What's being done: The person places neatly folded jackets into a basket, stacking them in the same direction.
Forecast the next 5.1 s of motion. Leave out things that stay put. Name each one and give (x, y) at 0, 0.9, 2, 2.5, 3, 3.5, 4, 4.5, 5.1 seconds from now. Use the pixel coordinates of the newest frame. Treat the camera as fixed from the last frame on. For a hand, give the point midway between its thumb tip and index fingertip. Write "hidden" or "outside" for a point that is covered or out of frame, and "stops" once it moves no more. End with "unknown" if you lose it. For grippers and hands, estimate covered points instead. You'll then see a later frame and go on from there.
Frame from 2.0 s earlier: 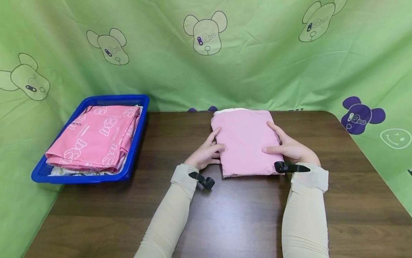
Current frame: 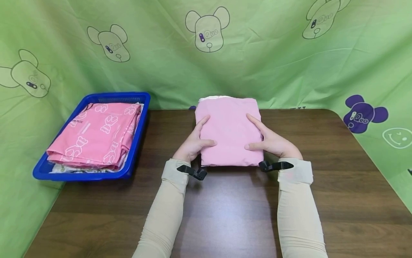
stack of folded jackets with plain pink one on top: (229, 131) (224, 124) (198, 117) (172, 115) (142, 108) (111, 107) (95, 113) (95, 120) (101, 124)
left hand: (224, 129) (216, 121) (190, 115) (162, 112) (131, 104) (98, 100) (82, 105) (86, 111) (91, 115)
right hand: (257, 130) (253, 125) (230, 119) (206, 116) (181, 111) (151, 112) (135, 115) (137, 122) (133, 131)

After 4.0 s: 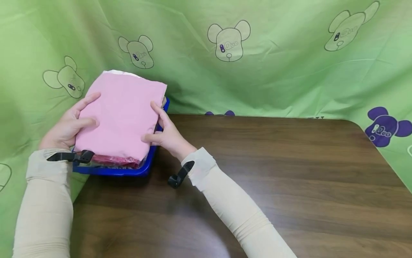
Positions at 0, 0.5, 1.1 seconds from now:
stack of folded jackets with plain pink one on top: (122, 116) (120, 123) (125, 126)
left hand: (110, 108) (113, 114) (116, 118)
right hand: (157, 119) (157, 126) (153, 133)

